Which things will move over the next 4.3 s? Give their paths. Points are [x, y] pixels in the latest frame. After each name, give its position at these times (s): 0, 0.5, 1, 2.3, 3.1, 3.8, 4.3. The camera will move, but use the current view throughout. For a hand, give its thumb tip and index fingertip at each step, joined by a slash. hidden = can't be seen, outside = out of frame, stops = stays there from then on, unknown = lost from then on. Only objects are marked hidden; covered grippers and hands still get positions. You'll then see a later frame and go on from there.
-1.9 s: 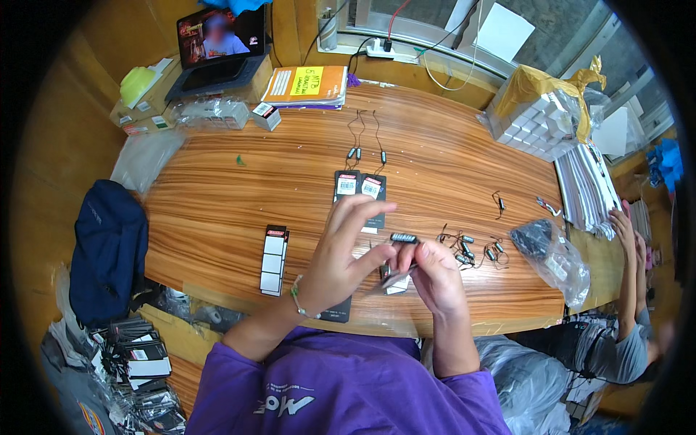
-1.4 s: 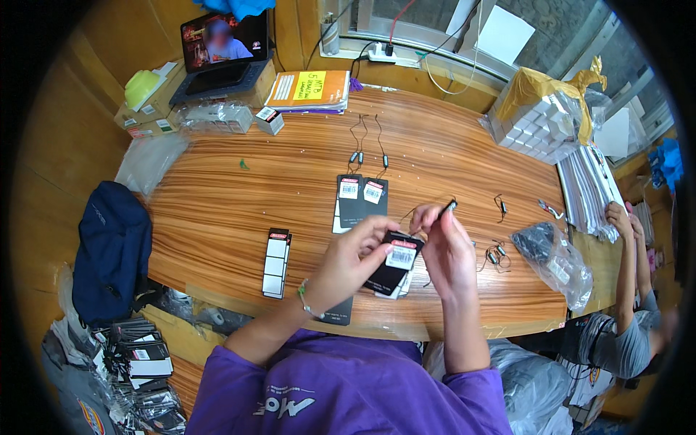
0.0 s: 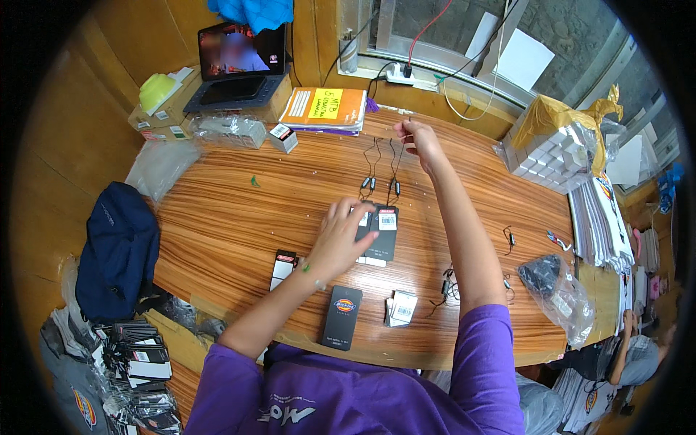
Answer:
black logo hang tag: [341, 318] [341, 318] [342, 311] [366, 324] [365, 318] [366, 330] [413, 343]
small barcode tag: [403, 307] [403, 307] [403, 307] [362, 322] [363, 318] [369, 332] [422, 342]
black cord with seal: hidden hidden hidden hidden hidden [468, 288] [454, 295]
left hand: [373, 235]/[370, 211] [318, 282]/[314, 254] [336, 326]/[337, 281] [350, 323]/[351, 303] [350, 316]/[351, 296] [355, 329]/[362, 316] [413, 337]/[422, 330]
right hand: [406, 120]/[396, 129] [399, 133]/[396, 136] [407, 284]/[409, 270] [368, 322]/[379, 302] [452, 296]/[449, 293] [460, 287]/[464, 282] [467, 295]/[472, 289]

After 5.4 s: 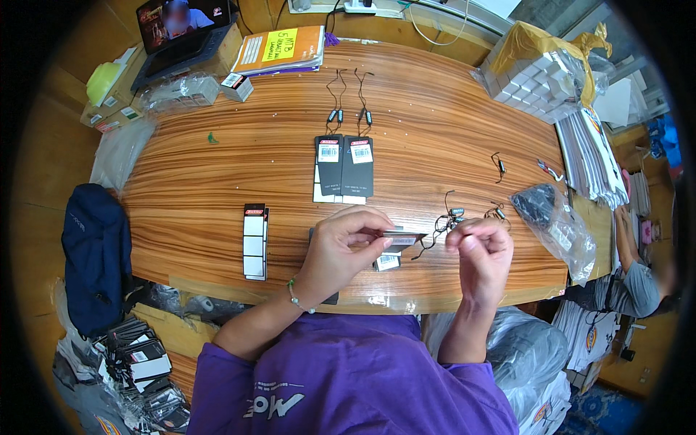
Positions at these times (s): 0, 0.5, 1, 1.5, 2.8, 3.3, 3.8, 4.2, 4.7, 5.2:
black logo hang tag: [398, 241] [397, 231] [395, 231] [402, 230] [367, 208] [372, 224] [375, 297] [370, 273] [368, 264] [364, 275]
black cord with seal: [439, 228] [381, 266] [376, 268] hidden hidden [425, 239] [375, 302] [363, 257] hidden hidden
long white panelled tag: [254, 240] [254, 240] [254, 240] [254, 240] [254, 240] [254, 240] [254, 240] [254, 242] [244, 241] [358, 247]
left hand: [388, 241]/[390, 231] [386, 236]/[385, 219] [389, 237]/[391, 228] [387, 243]/[395, 233] [382, 249]/[397, 241] [389, 262]/[397, 256] [269, 218]/[263, 188] [256, 228]/[247, 198] [241, 228]/[233, 209] [354, 254]/[351, 239]
right hand: [464, 238]/[469, 229] [408, 237]/[422, 221] [407, 239]/[418, 218] [409, 237]/[428, 218] [412, 239]/[410, 224] [453, 217]/[452, 215] [432, 272]/[443, 245] [433, 271]/[446, 244] [418, 277]/[433, 249] [380, 251]/[395, 233]

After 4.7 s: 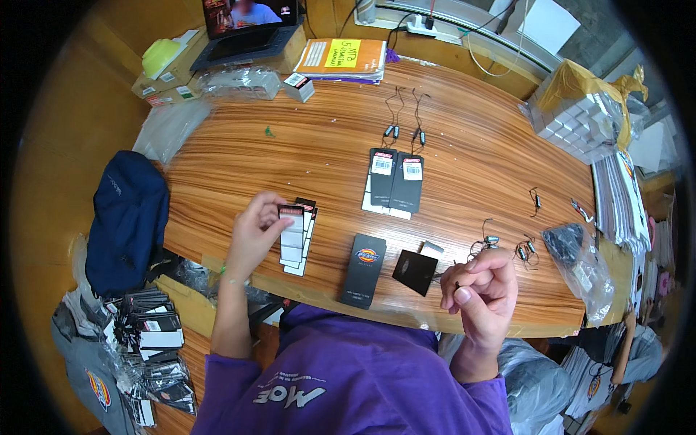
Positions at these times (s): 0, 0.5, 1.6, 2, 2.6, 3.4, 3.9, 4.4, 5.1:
black logo hang tag: [414, 272] [405, 282] [421, 283] hidden hidden [422, 257] [401, 239] [397, 252] [406, 272]
black cord with seal: hidden hidden hidden hidden [461, 267] [430, 253] [408, 243] [409, 237] [419, 254]
long white panelled tag: [291, 234] [405, 255] [414, 247] [399, 230] [399, 239] [457, 227] [420, 267] [430, 258] hidden
left hand: [290, 221]/[284, 202] [400, 262]/[399, 248] [415, 273]/[435, 258] [426, 281]/[447, 269] [426, 286]/[438, 280] [436, 279]/[434, 240] [412, 249]/[406, 230] [418, 250]/[411, 232] [423, 269]/[421, 247]
right hand: [457, 290]/[474, 267] [424, 263]/[440, 248] [442, 263]/[460, 249] [459, 265]/[458, 253] [493, 247]/[488, 245] [514, 255]/[501, 248] [532, 246]/[523, 239] [496, 240]/[495, 237] [436, 258]/[450, 240]

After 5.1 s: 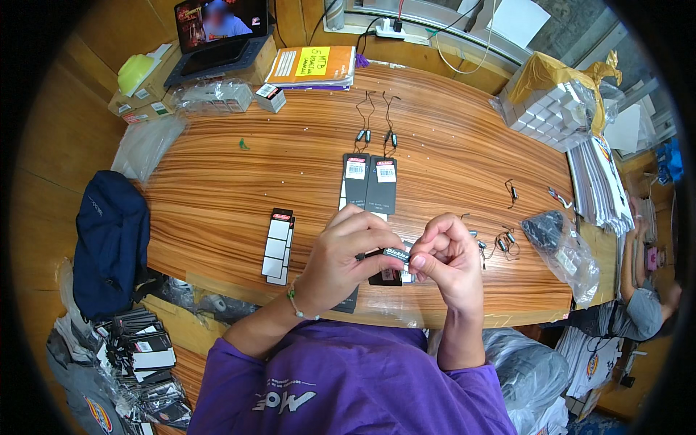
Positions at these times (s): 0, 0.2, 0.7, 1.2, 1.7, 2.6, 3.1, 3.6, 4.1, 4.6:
black logo hang tag: [386, 273] [391, 275] [393, 273] [395, 272] [357, 181] stops
small barcode tag: hidden hidden hidden [403, 264] [364, 165] [356, 167] stops
black cord with seal: [396, 254] [397, 259] [398, 263] [428, 210] [385, 134] [362, 136] stops
black logo hang tag: hidden hidden hidden [344, 277] [344, 277] [344, 277] [344, 277] [344, 277] [346, 271] [367, 289]
small barcode tag: hidden hidden hidden hidden [409, 257] [409, 257] [409, 257] [409, 257] [411, 261] [370, 277]
left hand: [401, 268]/[397, 247] [402, 271]/[399, 252] [401, 280]/[403, 261] [396, 248]/[382, 192] [360, 163]/[361, 139] [343, 167]/[328, 139] [320, 251]/[305, 213] [343, 270]/[341, 228] [342, 276]/[344, 233] [359, 275]/[364, 256]
right hand: [413, 256]/[426, 238] [411, 259]/[426, 239] [415, 271]/[414, 255] [428, 225]/[405, 249] [427, 74]/[411, 84] [374, 85]/[370, 94] [370, 86]/[373, 95] [411, 166]/[406, 164] [410, 263]/[416, 249] [372, 280]/[383, 250]

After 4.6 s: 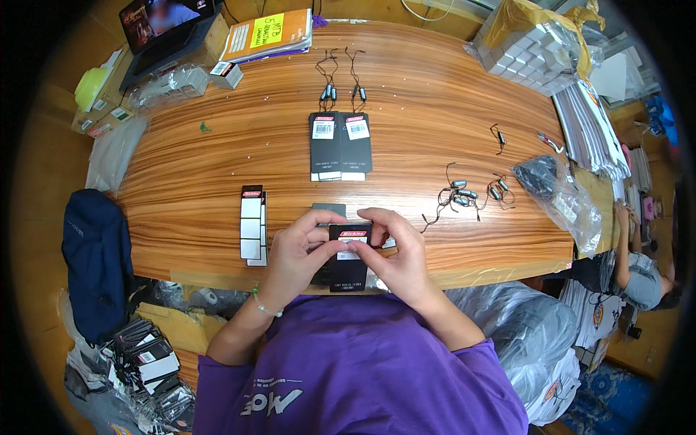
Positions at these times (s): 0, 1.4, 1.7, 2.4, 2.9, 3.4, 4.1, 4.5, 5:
black logo hang tag: [349, 258] [416, 248] [418, 242] [426, 255] [399, 193] [397, 179] [396, 180] [402, 176] [404, 183]
small barcode tag: [351, 244] [425, 242] [425, 237] [433, 250] [402, 188] [397, 176] [396, 180] [399, 182] [404, 183]
black cord with seal: hidden [437, 215] [432, 211] [442, 224] [432, 194] [432, 199] hidden hidden [440, 191]
left hand: [341, 243]/[343, 221] [424, 240]/[429, 234] [422, 232]/[428, 226] [430, 244]/[436, 239] [391, 187]/[395, 173] [386, 182]/[389, 166] [384, 188]/[392, 174] [386, 186]/[394, 174] [393, 193]/[400, 180]
right hand: [356, 246]/[362, 212] [497, 209]/[502, 189] [464, 202]/[455, 206] [505, 180]/[490, 175] [444, 186]/[434, 180] [418, 192]/[421, 197] [406, 187]/[406, 200] [404, 181]/[394, 196] [410, 185]/[421, 177]

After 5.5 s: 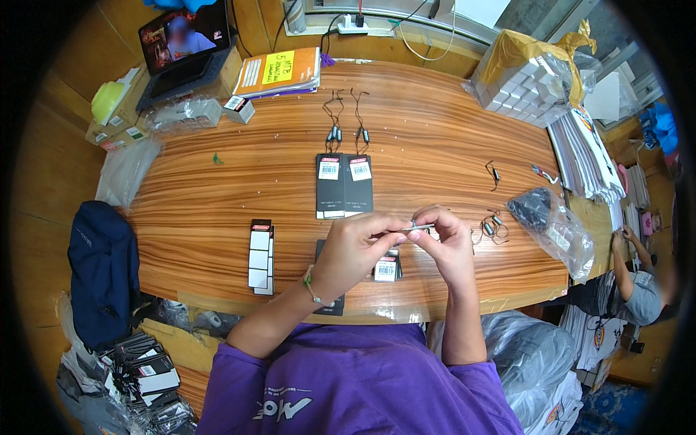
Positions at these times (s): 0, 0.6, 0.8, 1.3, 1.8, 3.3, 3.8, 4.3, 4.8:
black logo hang tag: [411, 228] [400, 249] [406, 250] [411, 255] [401, 257] [401, 268] [415, 260] [399, 241] [390, 250]
small barcode tag: [411, 228] [403, 241] [413, 241] [419, 246] [405, 244] [401, 259] [413, 251] hidden hidden
black cord with seal: [432, 234] [427, 238] [432, 219] [437, 221] hidden hidden [409, 251] [394, 235] [395, 243]
long white panelled tag: [259, 254] [259, 254] [259, 254] [248, 250] [392, 220] [371, 203] [396, 230] [413, 246] [428, 252]
left hand: [400, 236]/[407, 225] [385, 242]/[385, 206] [275, 218]/[267, 189] [249, 240]/[240, 217] [387, 227]/[385, 215] [399, 246]/[410, 235] [385, 241]/[389, 238] [395, 245]/[392, 227] [394, 247]/[385, 241]
right hand: [410, 231]/[416, 228] [473, 204]/[466, 201] [447, 226]/[450, 210] [449, 227]/[452, 210] [412, 227]/[417, 213] [428, 220]/[427, 223] [492, 213]/[482, 208] [433, 229]/[433, 216] [408, 245]/[417, 232]

